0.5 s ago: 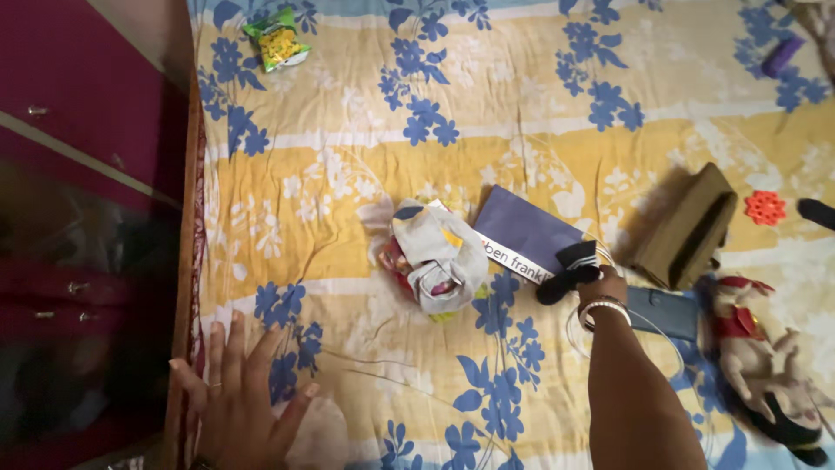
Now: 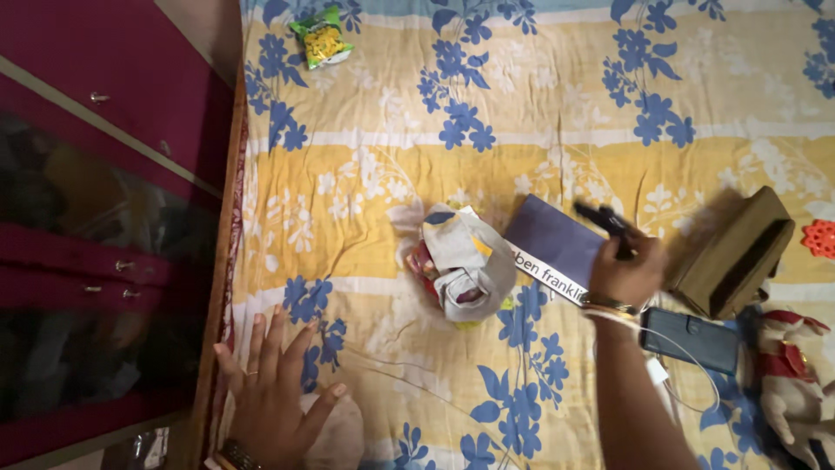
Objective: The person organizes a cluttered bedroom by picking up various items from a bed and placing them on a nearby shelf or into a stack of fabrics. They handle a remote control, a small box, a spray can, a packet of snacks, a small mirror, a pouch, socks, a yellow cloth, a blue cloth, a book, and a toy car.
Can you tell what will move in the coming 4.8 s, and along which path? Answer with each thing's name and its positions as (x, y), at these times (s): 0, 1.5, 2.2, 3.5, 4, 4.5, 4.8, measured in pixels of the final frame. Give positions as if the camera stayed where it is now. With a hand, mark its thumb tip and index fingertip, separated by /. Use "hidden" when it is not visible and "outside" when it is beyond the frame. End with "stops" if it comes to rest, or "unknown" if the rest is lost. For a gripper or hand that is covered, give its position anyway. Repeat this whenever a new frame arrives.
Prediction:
black sock with white stripes: (608, 225) (465, 241) hidden hidden hidden hidden hidden
navy 'ben franklin' paper bag: (555, 251) (571, 238) (477, 256) (447, 276) (307, 469) hidden hidden
bundle of grey, red and lime clothes: (461, 265) (461, 265) (461, 265) (412, 248) outside hidden hidden
left hand: (339, 388)/(306, 328) (329, 406)/(295, 353) (308, 419)/(268, 369) outside/(207, 444) outside outside unknown
right hand: (609, 241)/(616, 245) (594, 268)/(599, 266) (490, 283)/(505, 307) (458, 265)/(464, 254) (335, 417)/(347, 371) outside unknown

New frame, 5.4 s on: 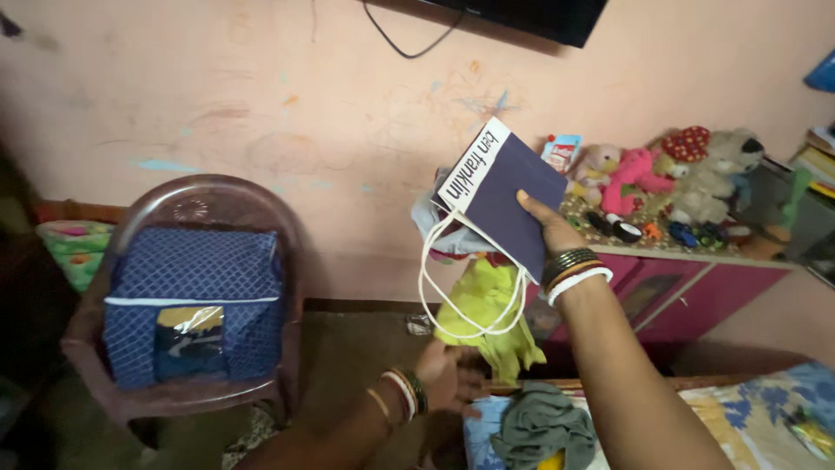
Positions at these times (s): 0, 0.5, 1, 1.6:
navy 'ben franklin' paper bag: (504, 196) (357, 201) outside outside
bundle of grey, red and lime clothes: (463, 261) (313, 258) outside outside
left hand: (453, 322)/(482, 352) (294, 238)/(321, 232) outside outside
right hand: (521, 193)/(508, 195) (376, 195)/(362, 205) outside/(4, 150) outside

